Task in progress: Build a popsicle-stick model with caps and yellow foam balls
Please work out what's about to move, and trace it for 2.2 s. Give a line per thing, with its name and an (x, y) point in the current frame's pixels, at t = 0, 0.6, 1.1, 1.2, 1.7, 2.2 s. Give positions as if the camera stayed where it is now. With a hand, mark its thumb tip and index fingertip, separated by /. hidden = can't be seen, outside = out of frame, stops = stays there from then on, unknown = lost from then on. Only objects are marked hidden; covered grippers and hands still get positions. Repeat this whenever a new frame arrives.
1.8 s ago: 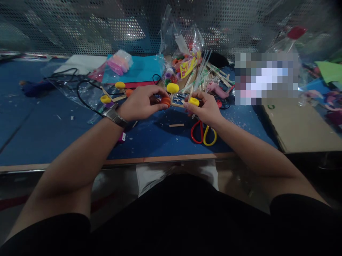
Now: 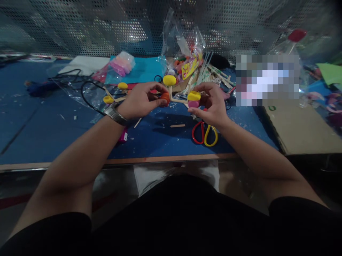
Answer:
right hand: (187, 115)/(192, 89) (185, 111)/(190, 93) (191, 110)/(192, 86) (191, 106)/(189, 95) (191, 102)/(188, 99) (187, 108)/(196, 78)

